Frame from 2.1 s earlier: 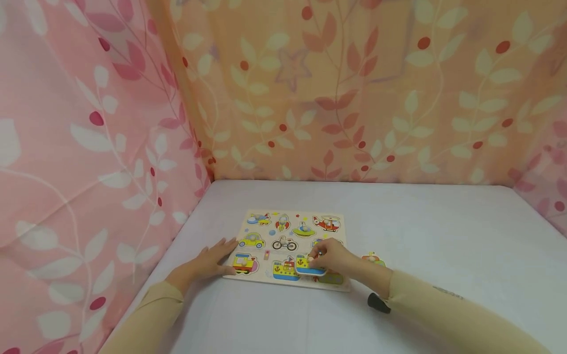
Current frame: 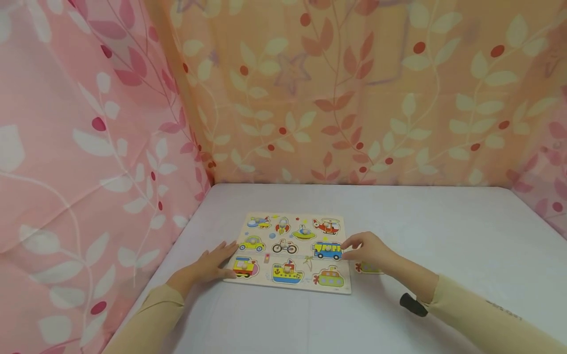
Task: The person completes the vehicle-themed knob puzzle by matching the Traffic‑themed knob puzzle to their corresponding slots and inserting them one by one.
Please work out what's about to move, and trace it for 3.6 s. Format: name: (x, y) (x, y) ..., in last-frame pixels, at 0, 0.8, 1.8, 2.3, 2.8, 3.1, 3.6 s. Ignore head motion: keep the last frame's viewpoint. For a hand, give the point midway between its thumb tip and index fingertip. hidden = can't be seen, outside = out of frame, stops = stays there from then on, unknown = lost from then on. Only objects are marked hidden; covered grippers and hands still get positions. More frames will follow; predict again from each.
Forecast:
green submarine puzzle piece: (369, 267) (369, 267) (372, 267) (366, 269) (358, 269) (350, 271) hidden
right hand: (340, 255) (369, 260) (372, 266) (366, 266) (358, 267) (351, 268) unknown

